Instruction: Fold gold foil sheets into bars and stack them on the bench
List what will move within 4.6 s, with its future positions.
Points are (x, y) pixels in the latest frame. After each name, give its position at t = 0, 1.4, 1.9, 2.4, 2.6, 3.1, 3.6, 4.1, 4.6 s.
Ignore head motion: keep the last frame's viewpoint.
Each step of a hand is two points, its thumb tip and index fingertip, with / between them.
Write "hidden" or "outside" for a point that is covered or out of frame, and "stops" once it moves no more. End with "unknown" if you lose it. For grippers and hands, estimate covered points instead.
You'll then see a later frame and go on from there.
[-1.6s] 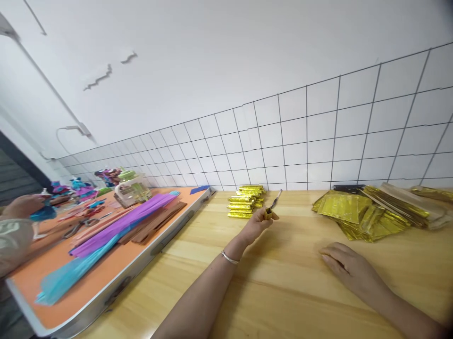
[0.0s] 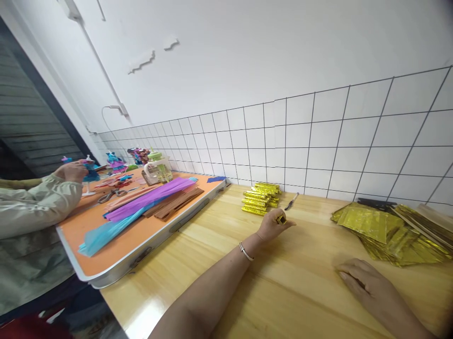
folded gold foil bar: (281, 218) (255, 207) stops
gold foil sheet with beige backing: hidden hidden (381, 222) (374, 220) (377, 221) (377, 222) (380, 222) (380, 221) (329, 241)
left hand: (296, 225)/(284, 224) (251, 210)/(251, 205) (310, 252)/(313, 248) (332, 257)/(333, 254) (335, 259)/(337, 255) (335, 262)/(339, 259) (338, 269)/(346, 270) (341, 264)/(341, 254) (312, 227)/(302, 221)
right hand: (344, 279)/(337, 273) (347, 268)/(338, 259) (365, 246)/(363, 226) (361, 240)/(359, 230) (362, 241)/(363, 241) (367, 240)/(363, 238) (366, 242)/(363, 238) (385, 236)/(375, 232) (345, 239)/(340, 234)

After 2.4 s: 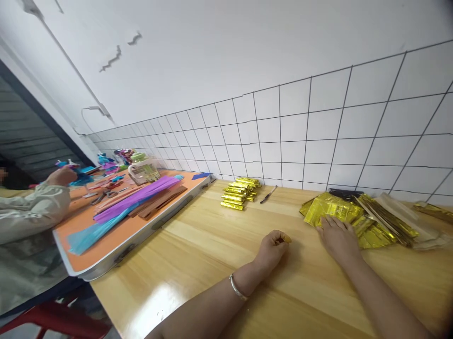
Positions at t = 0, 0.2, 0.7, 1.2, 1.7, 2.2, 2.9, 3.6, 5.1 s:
gold foil sheet with beige backing: (335, 210) (336, 211) (337, 212) (339, 211) (334, 212) (284, 232) (285, 234) (282, 228) (277, 234)
left hand: (289, 245)/(291, 242) (292, 247)/(294, 243) (291, 249)/(295, 247) (293, 255)/(299, 256) (296, 251)/(298, 242) (272, 219)/(269, 213) (275, 258)/(282, 235) (261, 231)/(271, 233) (267, 232)/(265, 226)
right hand: (322, 228)/(323, 219) (322, 229)/(325, 229) (326, 229)/(325, 226) (326, 230)/(324, 227) (337, 225)/(330, 222) (297, 230)/(298, 225) (299, 236)/(295, 231) (302, 248)/(295, 221) (295, 239)/(298, 229)

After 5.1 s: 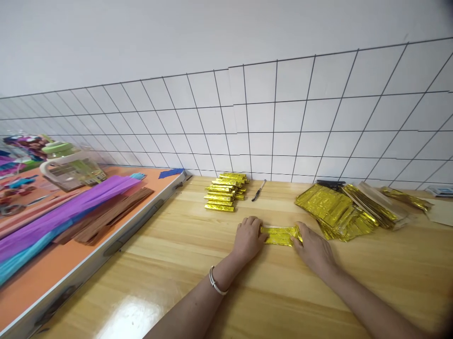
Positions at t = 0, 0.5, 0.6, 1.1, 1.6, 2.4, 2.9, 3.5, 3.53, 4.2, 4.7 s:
gold foil sheet with beige backing: (279, 235) (279, 237) (279, 237) (280, 237) (282, 234) (281, 234) (281, 240) (283, 246) stops
left hand: (267, 234)/(263, 228) (266, 235)/(264, 226) (266, 234)/(263, 229) (264, 230)/(263, 230) (261, 227)/(263, 229) (262, 227)/(261, 223) (261, 227)/(261, 228) (276, 251)/(278, 253) (276, 252)/(279, 253) (281, 296)/(281, 253) (273, 254)/(271, 253)
right hand: (296, 236)/(297, 225) (301, 237)/(297, 228) (302, 237)/(297, 228) (299, 237)/(297, 224) (299, 236)/(301, 219) (304, 234)/(300, 226) (302, 239)/(295, 230) (303, 244)/(293, 232) (303, 244)/(293, 232) (283, 276)/(280, 249) (272, 269)/(275, 244)

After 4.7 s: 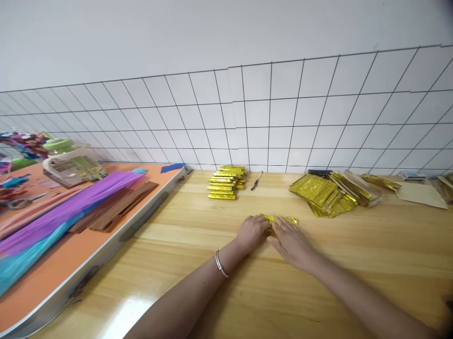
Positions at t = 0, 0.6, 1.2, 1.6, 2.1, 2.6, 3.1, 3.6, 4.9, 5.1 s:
left hand: (272, 230)/(270, 230) (268, 237)/(271, 219) (266, 225)/(271, 215) (264, 221)/(268, 213) (262, 222)/(264, 210) (260, 222)/(261, 219) (261, 225)/(263, 216) (260, 224)/(263, 225) (257, 230)/(257, 232) (256, 225)/(255, 228)
right hand: (271, 240)/(273, 222) (269, 240)/(271, 218) (297, 228)/(292, 220) (292, 223)/(291, 212) (291, 222)/(291, 223) (289, 224)/(289, 222) (290, 225)/(289, 226) (289, 225)/(284, 222) (285, 235)/(284, 237) (285, 232)/(284, 235)

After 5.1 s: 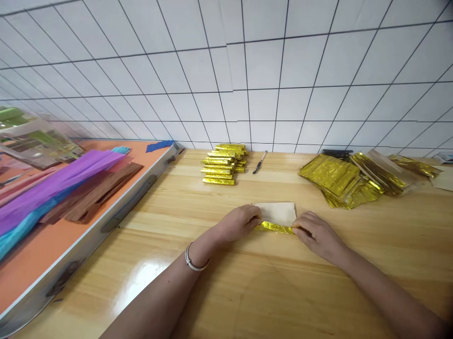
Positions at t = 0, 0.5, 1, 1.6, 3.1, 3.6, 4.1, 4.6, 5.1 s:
gold foil sheet with beige backing: (276, 218) (276, 220) (275, 218) (274, 221) (272, 229) (271, 230) (272, 229) (276, 236) (276, 242)
left hand: (260, 220)/(259, 222) (259, 220)/(259, 223) (257, 224)/(257, 227) (256, 237)/(256, 237) (256, 236)/(256, 236) (256, 236)/(257, 232) (265, 251)/(275, 241) (269, 252)/(276, 246) (268, 255)/(277, 244)
right hand: (296, 229)/(294, 232) (297, 226)/(292, 221) (294, 235)/(290, 228) (296, 238)/(298, 241) (293, 239)/(290, 238) (293, 238)/(291, 236) (293, 238)/(291, 239) (293, 232)/(289, 215) (296, 238)/(286, 238)

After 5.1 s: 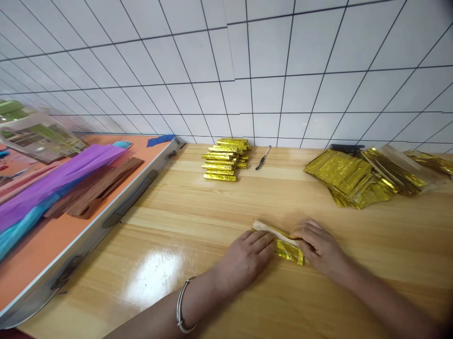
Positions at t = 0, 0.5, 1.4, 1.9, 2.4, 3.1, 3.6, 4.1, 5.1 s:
gold foil sheet with beige backing: (280, 243) (275, 242) (272, 232) (276, 241) (273, 245) (274, 246) stops
left hand: (271, 256)/(280, 245) (271, 256)/(281, 245) (248, 238)/(251, 240) (273, 263)/(268, 258) (273, 262)/(279, 239) (259, 258)/(276, 248) (267, 260)/(276, 247) (266, 262)/(276, 245) (269, 264)/(281, 239)
right hand: (301, 239)/(290, 239) (294, 254)/(283, 248) (308, 232)/(302, 221) (286, 252)/(279, 241) (281, 257)/(274, 239) (288, 257)/(279, 249) (279, 263)/(273, 244) (285, 261)/(280, 249) (284, 260)/(276, 231)

